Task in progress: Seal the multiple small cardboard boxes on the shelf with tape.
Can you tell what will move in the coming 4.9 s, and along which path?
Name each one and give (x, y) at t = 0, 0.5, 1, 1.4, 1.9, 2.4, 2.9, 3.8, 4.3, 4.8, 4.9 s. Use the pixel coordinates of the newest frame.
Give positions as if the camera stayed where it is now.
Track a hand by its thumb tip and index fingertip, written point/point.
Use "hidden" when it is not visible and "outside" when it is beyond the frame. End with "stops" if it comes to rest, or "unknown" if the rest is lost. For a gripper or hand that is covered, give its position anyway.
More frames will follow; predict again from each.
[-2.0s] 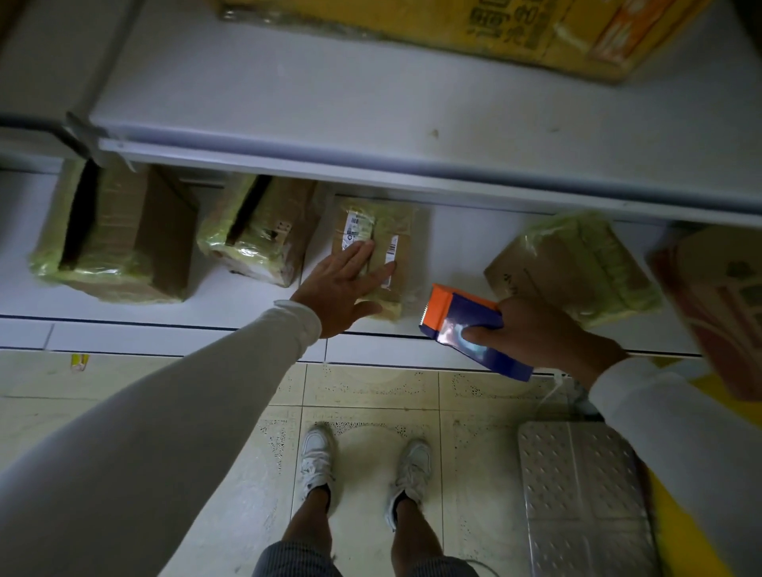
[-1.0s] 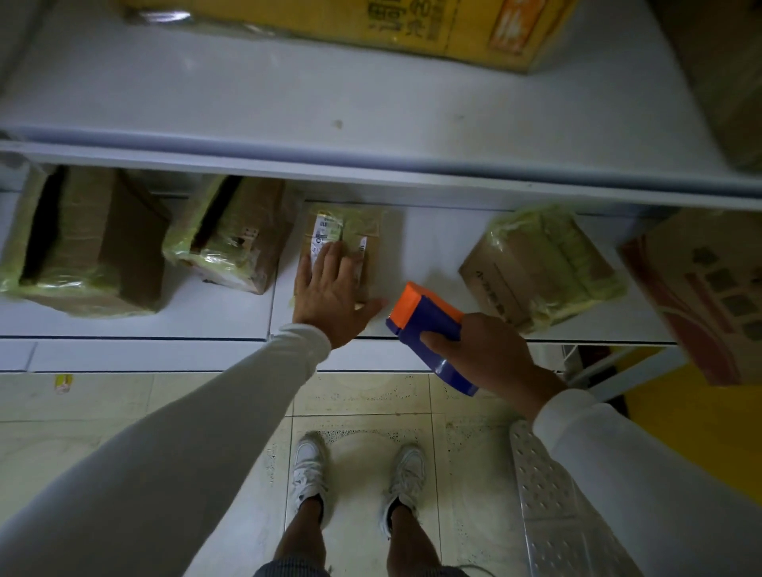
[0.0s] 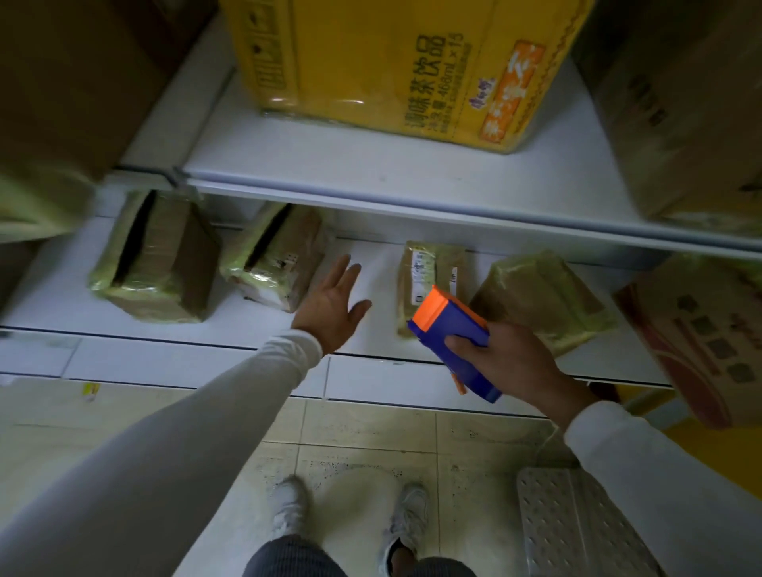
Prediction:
blue and orange tape dispenser: (455, 339) (341, 337) (365, 340) (360, 335) (317, 326) (291, 340) (292, 358) (338, 305) stops
small taped cardboard box: (276, 255) (264, 244) (285, 253) (289, 301) (270, 307) (246, 298) (246, 298) (246, 298) (246, 298) (262, 300) (263, 297)
left hand: (360, 296)/(348, 259) (272, 270)/(251, 223) (286, 291)/(275, 244) (249, 323)/(282, 268) (273, 302)/(276, 263) (256, 306)/(268, 316) (258, 324)/(268, 334) (213, 264)/(219, 275) (236, 279)/(242, 284) (262, 274)/(258, 256) (263, 274)/(258, 253)
right hand: (441, 335)/(464, 352) (335, 333)/(360, 359) (362, 337)/(388, 362) (357, 333)/(380, 354) (313, 327)/(338, 343) (287, 351)/(310, 354) (288, 368)/(310, 362) (330, 304)/(354, 314) (325, 301)/(351, 313) stops

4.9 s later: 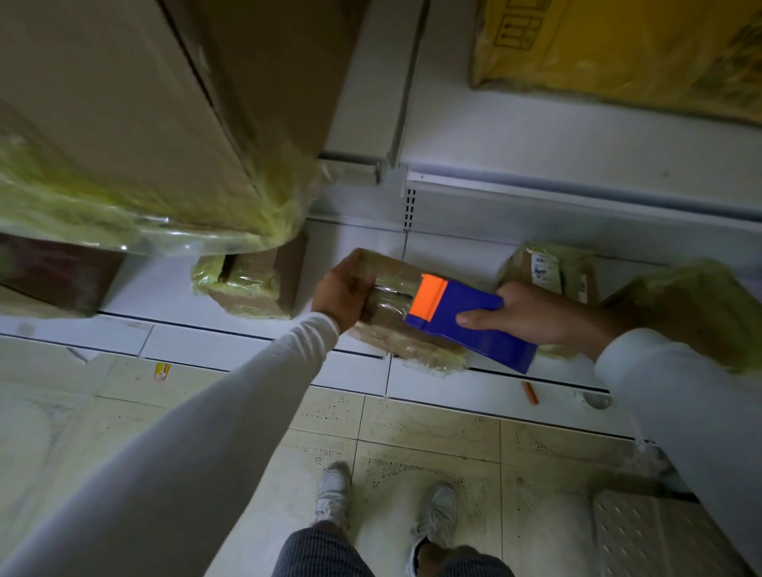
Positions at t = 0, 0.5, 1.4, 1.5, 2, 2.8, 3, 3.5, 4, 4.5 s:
blue and orange tape dispenser: (469, 320) (425, 319) (476, 361) (475, 375) (493, 375) (454, 362) (442, 367) (441, 369) (496, 344) (489, 339)
small taped cardboard box: (400, 308) (364, 301) (377, 300) (376, 300) (399, 272) (414, 273) stops
left hand: (372, 275)/(364, 251) (368, 285)/(376, 263) (397, 307)/(407, 284) (413, 313)/(408, 285) (430, 333)/(433, 280) (396, 316)/(402, 296) (384, 322)/(400, 309) (377, 329)/(384, 339) (355, 309)/(361, 317) (368, 311)/(371, 316)
right hand: (456, 315)/(478, 328) (418, 317)/(442, 330) (461, 352)/(484, 361) (461, 362)/(485, 373) (484, 369)/(518, 388) (454, 373)/(475, 373) (443, 378)/(460, 374) (448, 381)/(460, 378) (496, 350)/(520, 354) (476, 340)/(512, 347)

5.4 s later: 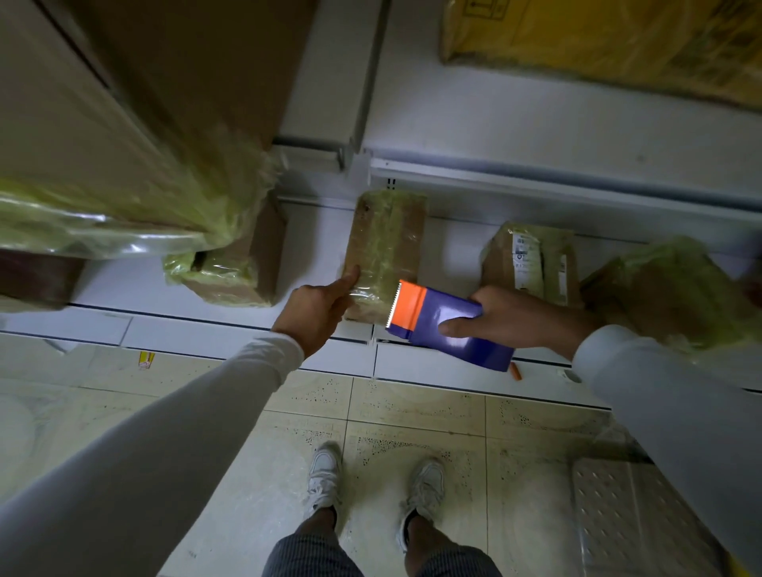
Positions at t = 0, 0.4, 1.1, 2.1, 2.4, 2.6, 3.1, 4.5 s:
blue and orange tape dispenser: (448, 324) (429, 324) (473, 331) (465, 335) (472, 332) (478, 337) (450, 335) (198, 329)
small taped cardboard box: (385, 256) (366, 246) (366, 253) (365, 251) (362, 258) (376, 262) (386, 257) (386, 257)
taller taped cardboard box: (232, 264) (232, 264) (232, 264) (232, 264) (232, 264) (232, 264) (232, 264) (164, 227)
left hand: (352, 297)/(359, 267) (367, 318)/(387, 249) (379, 310)/(393, 259) (413, 310)/(395, 247) (386, 319)/(369, 266) (392, 320)/(383, 268) (352, 314)/(349, 259) (182, 255)/(187, 238)
right hand: (437, 325)/(477, 328) (419, 327)/(455, 330) (458, 328)/(487, 337) (455, 326)/(486, 342) (460, 325)/(492, 339) (465, 333)/(497, 347) (428, 330)/(461, 353) (188, 322)/(217, 361)

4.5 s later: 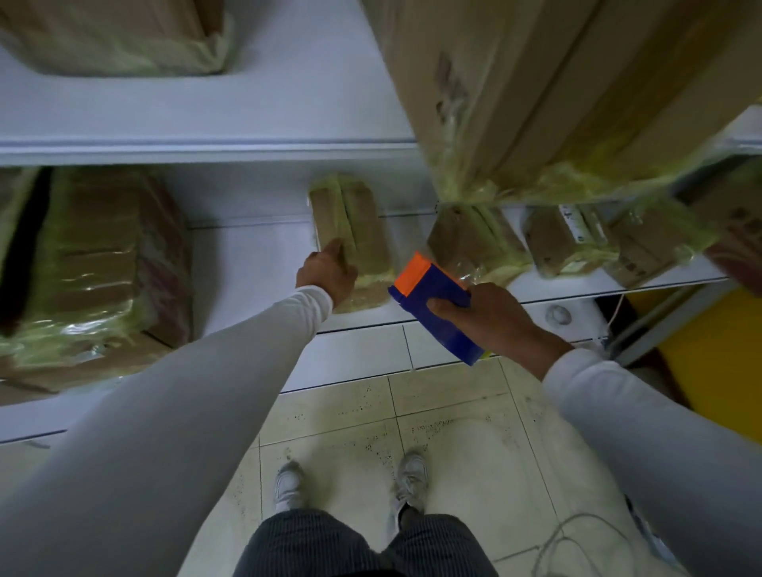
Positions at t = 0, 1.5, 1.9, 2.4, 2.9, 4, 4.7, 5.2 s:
blue and orange tape dispenser: (435, 305) (374, 274) (326, 271) (308, 288) (320, 293) (350, 245) (343, 257) (328, 259)
taller taped cardboard box: (350, 242) (297, 253) (247, 232) (247, 232) (247, 232) (247, 232) (247, 232) (252, 240)
left hand: (350, 265)/(339, 253) (309, 264)/(283, 227) (271, 252)/(286, 242) (270, 280)/(286, 278) (269, 287)/(287, 268) (216, 248)/(219, 260) (244, 273)/(239, 265) (246, 264)/(253, 275)
right hand: (428, 301)/(458, 324) (371, 277)/(396, 291) (323, 277)/(333, 273) (316, 293)/(317, 284) (328, 297)/(328, 290) (347, 244)/(371, 251) (329, 261)/(362, 260) (312, 266)/(346, 264)

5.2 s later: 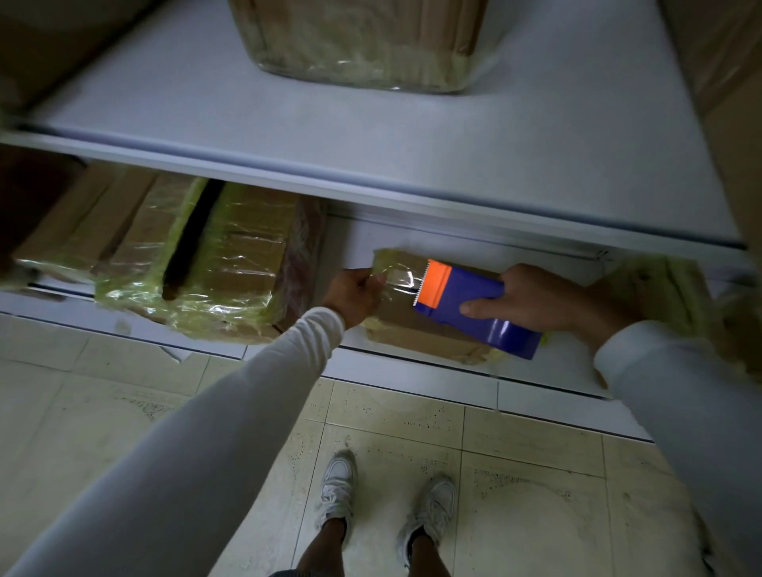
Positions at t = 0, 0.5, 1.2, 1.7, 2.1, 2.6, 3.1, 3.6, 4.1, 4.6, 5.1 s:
blue and orange tape dispenser: (475, 306) (461, 310) (512, 344) (556, 373) (527, 395) (532, 392) (510, 383) (445, 391) (444, 394) (459, 386) (453, 387)
taller taped cardboard box: (429, 306) (430, 312) (418, 304) (410, 301) (408, 300) (424, 277) (441, 280) (432, 276) stops
left hand: (379, 277)/(382, 288) (383, 277)/(383, 253) (422, 290)/(424, 263) (452, 316)/(441, 268) (457, 333)/(446, 271) (443, 333)/(463, 285) (437, 332)/(449, 288) (394, 347)/(426, 332) (398, 346)/(408, 357) (403, 357)/(420, 362) (399, 354)/(412, 362)
right hand: (455, 309)/(493, 317) (448, 310)/(489, 319) (503, 344)/(520, 358) (548, 374)/(582, 395) (513, 385)/(545, 406) (527, 391)/(554, 415) (506, 392)/(527, 400) (449, 412)/(462, 388) (447, 413)/(459, 382) (465, 411)/(475, 377) (459, 412)/(468, 374)

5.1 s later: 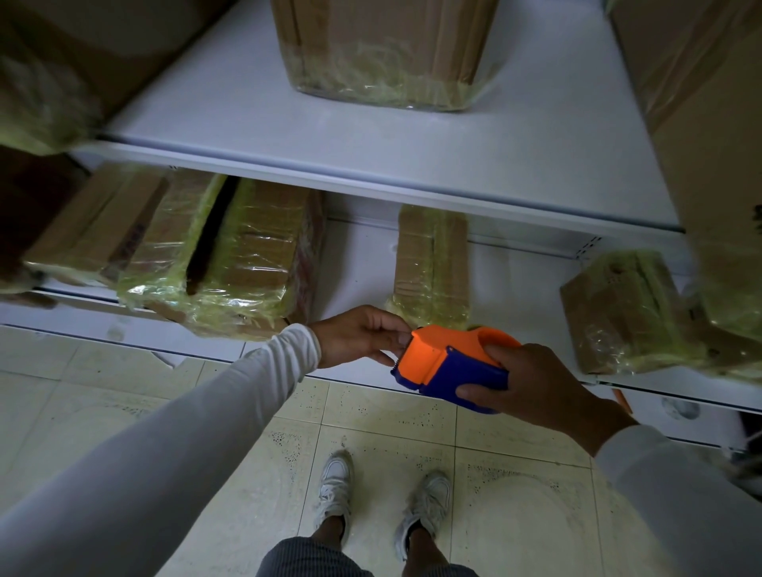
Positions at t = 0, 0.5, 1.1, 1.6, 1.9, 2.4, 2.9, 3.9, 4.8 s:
blue and orange tape dispenser: (454, 368) (513, 384) (462, 366) (453, 363) (446, 357) (469, 363) (461, 369) (501, 326) (492, 327)
left hand: (404, 340)/(415, 347) (353, 312)/(361, 313) (417, 341)/(431, 345) (412, 345)/(427, 350) (410, 326)/(417, 338) (406, 322)/(413, 333) (382, 324)/(386, 328) (389, 301)/(392, 301) (417, 301)/(411, 283)
right hand: (460, 387)/(465, 357) (512, 392)/(516, 374) (472, 389)/(472, 356) (467, 389)/(466, 362) (459, 376)/(459, 358) (484, 378)/(484, 367) (467, 381)/(457, 369) (488, 327)/(504, 333) (481, 326)/(501, 336)

